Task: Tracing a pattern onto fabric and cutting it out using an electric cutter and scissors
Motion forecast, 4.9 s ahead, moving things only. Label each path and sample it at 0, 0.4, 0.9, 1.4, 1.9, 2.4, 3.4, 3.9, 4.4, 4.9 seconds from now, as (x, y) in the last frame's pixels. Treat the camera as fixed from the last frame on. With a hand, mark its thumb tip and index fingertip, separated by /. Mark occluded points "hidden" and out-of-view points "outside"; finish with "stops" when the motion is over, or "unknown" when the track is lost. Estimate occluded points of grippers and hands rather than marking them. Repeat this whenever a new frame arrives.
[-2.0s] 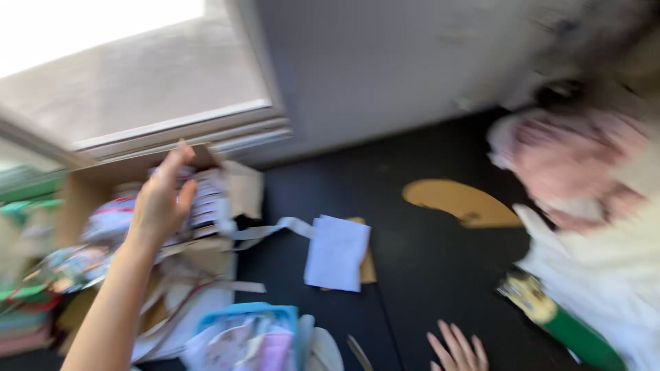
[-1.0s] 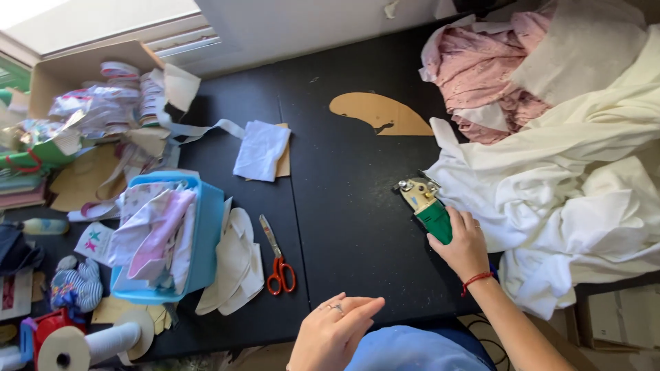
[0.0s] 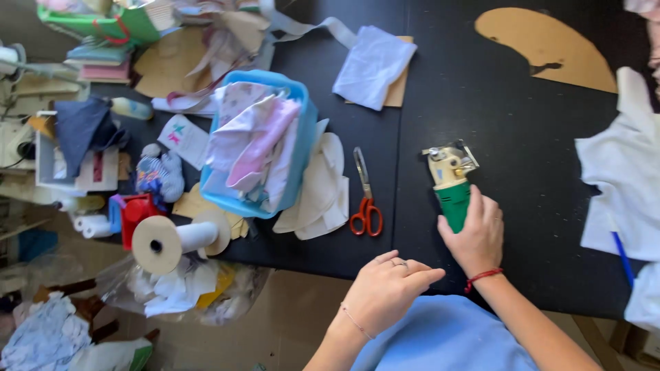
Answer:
green electric fabric cutter: (453, 195) (453, 194) (451, 195) (450, 196) (450, 194) (439, 190) (401, 183) stops
large white fabric: (625, 180) (625, 180) (625, 180) (625, 180) (625, 180) (625, 180) (625, 180) outside outside outside
blue and white pen: (620, 249) (620, 249) (620, 249) (620, 249) (620, 249) (620, 249) (619, 244) outside outside outside
left hand: (417, 279)/(438, 275) (410, 285)/(433, 281) (411, 283)/(434, 280) (408, 283)/(431, 281) (413, 282)/(423, 282) (383, 267)/(397, 261) (620, 204)/(595, 176) (560, 86)/(554, 88) (531, 122)/(528, 121) (504, 237)/(520, 223)
right hand: (443, 217)/(475, 186) (441, 219)/(476, 187) (441, 217)/(473, 186) (440, 218)/(471, 187) (440, 218)/(471, 186) (421, 215)/(462, 184) (619, 262)/(628, 251) outside outside outside

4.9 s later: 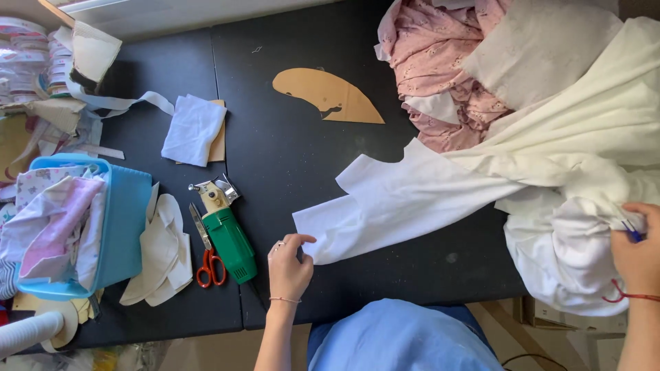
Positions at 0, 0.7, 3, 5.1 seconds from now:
large white fabric: (526, 170) (549, 163) (460, 198) (397, 227)
blue and white pen: (630, 229) (639, 180) (599, 216) hidden
left hand: (303, 258)/(313, 243) (363, 225)/(355, 221) (286, 170)/(280, 170) outside/(261, 367)
right hand: (620, 226)/(625, 209) (594, 198)/(634, 169) (594, 219)/(583, 201) unknown

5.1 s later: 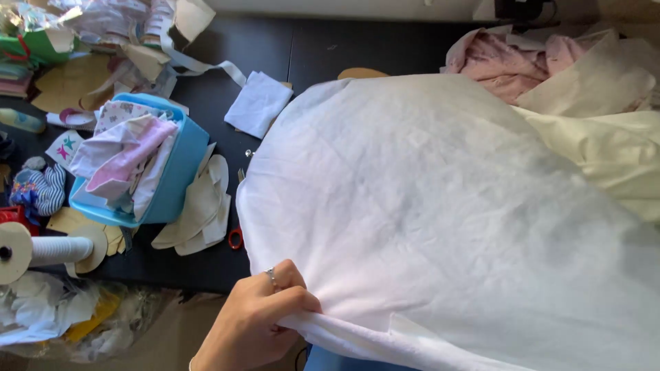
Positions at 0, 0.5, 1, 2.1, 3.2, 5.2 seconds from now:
large white fabric: (464, 216) (418, 225) hidden (427, 202) (414, 195) (527, 186)
blue and white pen: hidden hidden hidden (543, 270) (471, 220) hidden
left hand: (300, 315)/(319, 309) (317, 345)/(321, 334) (330, 227)/(326, 200) (307, 249)/(301, 246) (313, 264)/(317, 260) (367, 212)/(372, 260)

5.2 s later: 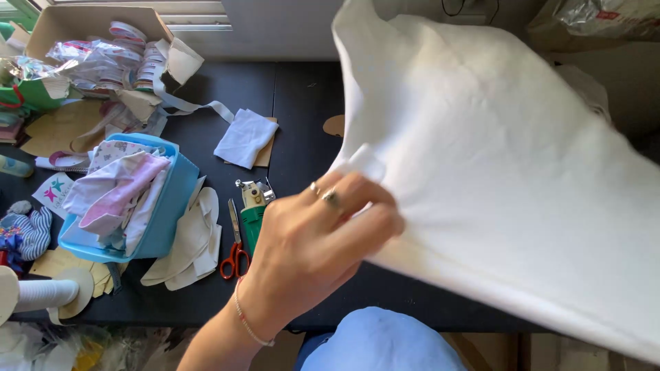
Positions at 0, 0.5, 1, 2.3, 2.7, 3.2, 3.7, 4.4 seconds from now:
large white fabric: (490, 170) (429, 226) (418, 213) (420, 214) (423, 213) (404, 205) stops
blue and white pen: hidden hidden hidden (437, 286) (423, 277) (432, 268) (417, 280) (415, 289)
curved cardboard pattern template: (335, 126) (335, 126) (335, 126) (335, 126) (335, 126) (335, 126) (335, 126) (320, 135)
left hand: (371, 194)/(379, 229) (287, 316)/(306, 311) (306, 274)/(299, 263) (316, 243)/(312, 243) (378, 274)/(378, 252) (276, 271)/(277, 261) (231, 245)/(228, 235) (309, 141)/(310, 134)

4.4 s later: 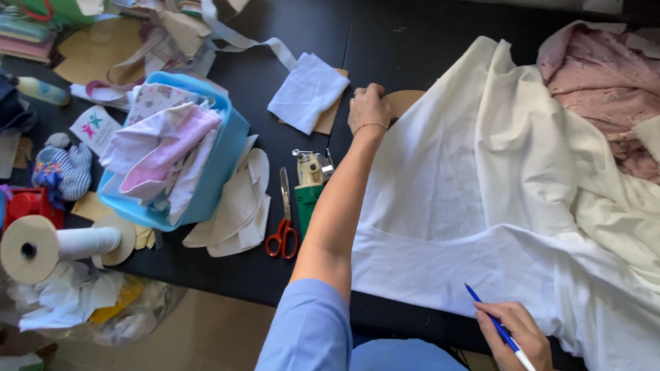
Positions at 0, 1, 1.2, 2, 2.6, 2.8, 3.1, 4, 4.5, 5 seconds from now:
large white fabric: (500, 201) (500, 201) (500, 201) (500, 201) (489, 212) (490, 212) (480, 216) (488, 201) stops
blue and white pen: (500, 329) (529, 282) (487, 284) (478, 293) (477, 292) (477, 290) (478, 291) (478, 291) (429, 253) (385, 226)
curved cardboard pattern template: (403, 102) (426, 284) (414, 272) (414, 267) (409, 265) stops
left hand: (381, 103)/(383, 94) (363, 269)/(356, 267) (364, 264)/(357, 256) (368, 250)/(370, 234) (356, 237)/(353, 222) (349, 231)/(354, 226) (319, 263)/(323, 266) (419, 294)/(411, 260) (422, 294)/(410, 259) (420, 294)/(406, 265)
right hand: (479, 314)/(475, 306) (490, 306)/(518, 252) (461, 294)/(468, 268) (452, 298)/(460, 283) (451, 298)/(459, 281) (451, 297)/(459, 280) (456, 301)/(458, 284) (450, 298)/(457, 281) (399, 260)/(399, 249) (364, 238)/(364, 233)

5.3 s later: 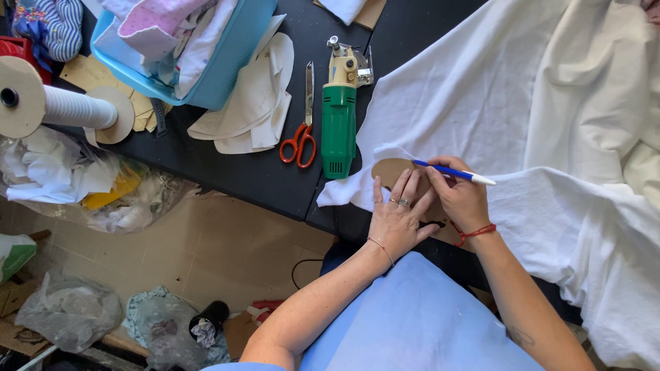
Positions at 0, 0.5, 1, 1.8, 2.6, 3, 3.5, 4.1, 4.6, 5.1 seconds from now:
green electric fabric cutter: (339, 109) (339, 109) (339, 109) (339, 109) (339, 109) (339, 109) (334, 108) (361, 183) (503, 340) (519, 320)
large white fabric: (536, 144) (536, 144) (536, 144) (536, 144) (536, 144) (536, 144) (536, 144) (536, 144) (523, 171) (535, 183)
blue and white pen: (454, 172) (502, 251) (515, 268) (453, 222) (539, 226) stops
curved cardboard pattern template: (426, 196) (426, 196) (426, 196) (426, 196) (457, 159) (264, 108) (250, 104) (261, 111) stops
left hand: (437, 227)/(436, 189) (441, 231)/(444, 189) (416, 198)/(418, 187) (389, 165)/(394, 177) (387, 144)/(390, 140) (255, 146)/(225, 131) (222, 146)/(202, 130) (283, 198)/(288, 191) (303, 179)/(316, 175) (454, 255)/(466, 249)
right hand: (430, 168)/(431, 163) (483, 230)/(487, 229) (483, 240)/(485, 233) (422, 214)/(420, 209) (529, 249)/(543, 242) (358, 201)/(361, 174) (312, 127)/(353, 91) (351, 208)/(341, 165) (482, 356)/(488, 325) (502, 337)/(521, 310)

